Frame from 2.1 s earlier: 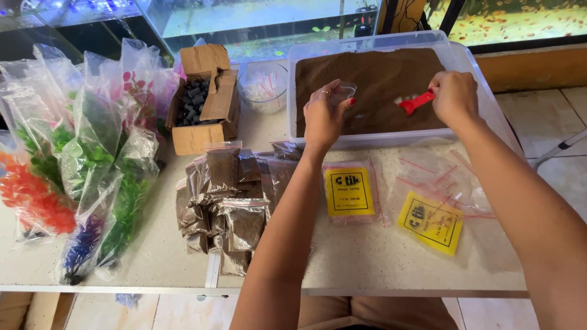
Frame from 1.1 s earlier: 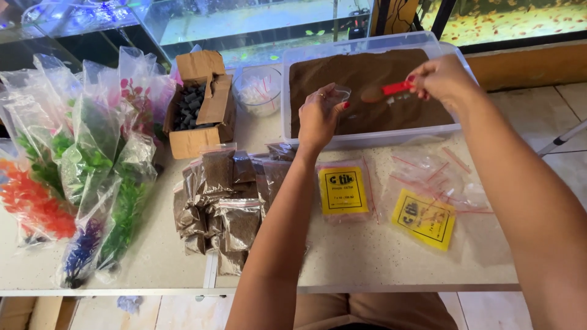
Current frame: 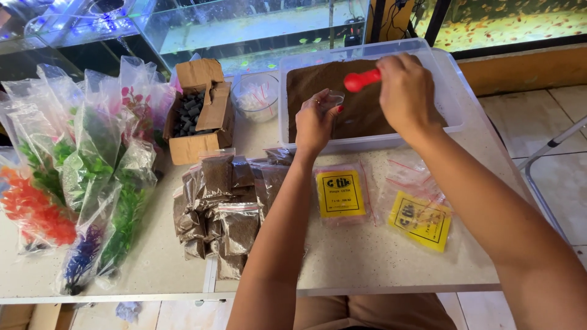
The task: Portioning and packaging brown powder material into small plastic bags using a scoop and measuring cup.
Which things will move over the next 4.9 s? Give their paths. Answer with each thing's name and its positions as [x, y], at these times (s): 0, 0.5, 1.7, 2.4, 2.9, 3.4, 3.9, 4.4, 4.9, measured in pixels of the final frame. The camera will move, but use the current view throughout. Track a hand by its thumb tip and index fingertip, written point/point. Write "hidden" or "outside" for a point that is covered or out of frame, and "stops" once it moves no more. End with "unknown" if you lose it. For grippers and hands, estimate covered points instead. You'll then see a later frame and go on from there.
red plastic scoop: [363, 79] [379, 131] [369, 137] stops
small clear zip bag: [330, 106] [333, 105] [339, 201] [339, 205] [341, 209] [337, 217] [248, 210] [181, 191] [189, 184]
left hand: [340, 107]/[329, 89] [341, 98]/[329, 80] [324, 192]/[326, 194] [334, 196]/[335, 198] [334, 201]/[333, 204] [325, 210]/[324, 213] [222, 204]/[226, 203] [156, 186]/[143, 187] [165, 196]/[170, 186]
right hand: [384, 68]/[379, 67] [398, 121]/[395, 126] [350, 189]/[346, 188] [344, 199]/[346, 199] [352, 197]/[354, 199] [348, 205]/[359, 209] [348, 191]/[352, 195] [357, 183]/[357, 184] [378, 163]/[380, 168]

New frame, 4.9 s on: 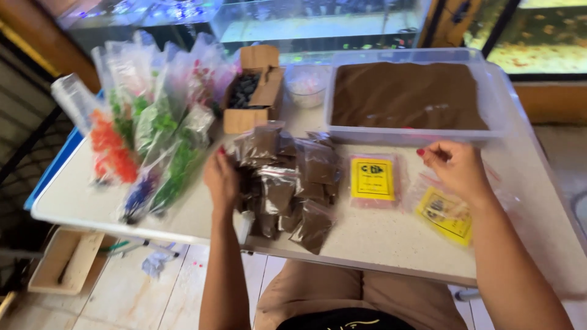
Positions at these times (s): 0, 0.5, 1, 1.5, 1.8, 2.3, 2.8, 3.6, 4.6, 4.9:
small clear zip bag: hidden hidden [427, 210] [387, 238] [388, 247] [379, 230] [388, 241] [388, 248] [388, 237] [378, 224]
left hand: [220, 155]/[224, 149] [212, 155]/[211, 149] [317, 196]/[320, 184] [382, 249]/[380, 250] [376, 246]/[379, 244] [381, 231]/[378, 241] [391, 250]/[389, 249] [389, 244]/[386, 246] [374, 241]/[364, 246] [366, 228]/[355, 231]
right hand: [423, 153]/[424, 158] [447, 213]/[445, 189] [423, 202]/[423, 197] [377, 253]/[393, 227] [408, 233]/[405, 232] [420, 233]/[419, 225] [390, 252]/[398, 238] [383, 259]/[391, 242] [408, 245]/[406, 251] [395, 245]/[390, 232]

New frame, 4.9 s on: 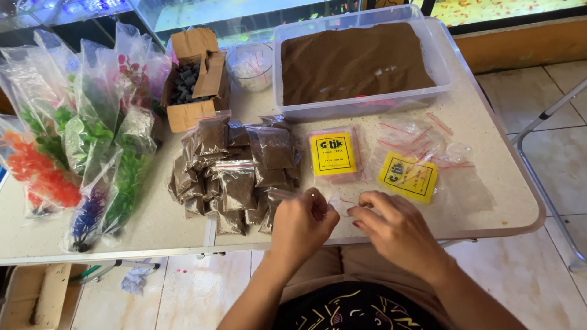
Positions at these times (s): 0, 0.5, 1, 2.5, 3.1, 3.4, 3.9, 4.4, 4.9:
red plastic scoop: [361, 97] [361, 97] [361, 97] [364, 96] [359, 39] [347, 48] [340, 82] [349, 85] [369, 41]
small clear zip bag: [340, 205] [350, 189] [356, 151] [311, 55] [306, 53] [308, 53] [308, 51] [317, 56] [326, 63]
left hand: [329, 212]/[319, 217] [338, 193]/[330, 193] [368, 162]/[376, 142] [326, 49]/[311, 46] [322, 47]/[305, 43] [322, 49]/[306, 42] [320, 47]/[305, 41] [335, 57]/[316, 43] [339, 66]/[328, 53]
right hand: [359, 223]/[352, 212] [368, 211]/[364, 215] [369, 139]/[363, 145] [394, 103]/[388, 105] [375, 48]/[373, 45] [359, 54]/[355, 51] [351, 79]/[347, 77] [359, 82]/[355, 78] [392, 38]/[386, 34]

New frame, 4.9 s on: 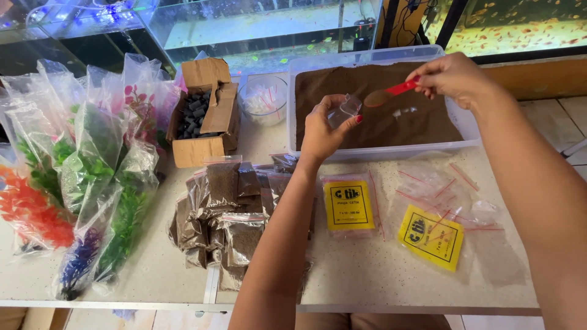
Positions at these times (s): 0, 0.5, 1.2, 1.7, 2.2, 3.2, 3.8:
red plastic scoop: [392, 92] [370, 96] [385, 87] [369, 136] [372, 132] [363, 92] [374, 75]
small clear zip bag: [345, 112] [343, 115] [338, 104] [335, 103] [333, 101] [343, 112] [332, 102]
left hand: [360, 117]/[347, 101] [360, 120]/[346, 103] [350, 109]/[338, 96] [352, 105]/[335, 94] [348, 102]/[330, 93] [358, 115]/[343, 99] [344, 105]/[327, 93]
right hand: [415, 86]/[408, 81] [393, 82]/[383, 84] [407, 80]/[400, 79] [382, 129]/[378, 126] [383, 126]/[378, 121] [387, 75]/[377, 80] [398, 67]/[390, 64]

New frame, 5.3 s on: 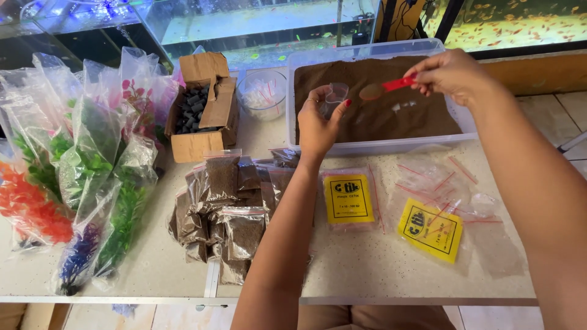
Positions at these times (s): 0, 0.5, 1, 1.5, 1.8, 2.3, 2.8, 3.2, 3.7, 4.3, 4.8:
red plastic scoop: [387, 87] [364, 85] [362, 72] [347, 124] [352, 137] [384, 98] [363, 80] [349, 86] [386, 104] [377, 139] [377, 139]
small clear zip bag: [333, 100] [340, 107] [340, 100] [327, 97] [324, 97] [331, 98] [335, 105] [334, 105] [336, 103] [361, 116] [370, 172]
left hand: [346, 102]/[329, 89] [354, 109]/[339, 93] [349, 105]/[335, 93] [342, 98]/[324, 89] [340, 97]/[321, 88] [346, 100]/[325, 90] [348, 105]/[333, 91] [349, 104]/[336, 91] [351, 104]/[333, 92] [372, 104]/[356, 96] [369, 148]/[365, 143]
right hand: [413, 83]/[406, 76] [388, 70]/[380, 73] [386, 59]/[375, 59] [363, 120]/[358, 117] [364, 129]/[358, 128] [405, 90]/[402, 85] [389, 66]/[380, 71] [360, 70]/[354, 71] [409, 96]/[404, 85] [363, 142]/[372, 104] [373, 161]/[369, 139]

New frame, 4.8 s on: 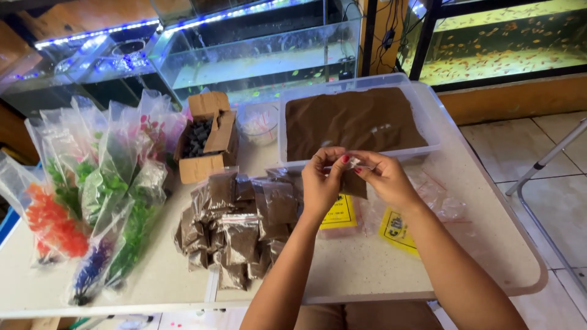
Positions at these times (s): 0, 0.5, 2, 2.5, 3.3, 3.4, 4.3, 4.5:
small clear zip bag: [351, 178] [338, 190] [337, 208] [335, 209] [326, 217] [301, 214] [279, 199] [282, 199]
left hand: [348, 156]/[345, 153] [328, 173]/[327, 176] [335, 193]/[332, 196] [325, 195]/[325, 198] [332, 227]/[325, 224] [308, 221]/[300, 221] [293, 209]/[265, 185] [296, 214]/[268, 185]
right hand: [353, 168]/[348, 150] [349, 181]/[352, 175] [339, 195]/[340, 198] [343, 194]/[347, 198] [342, 192]/[344, 201] [348, 183]/[347, 191] [365, 186]/[361, 186] [419, 193]/[422, 188]

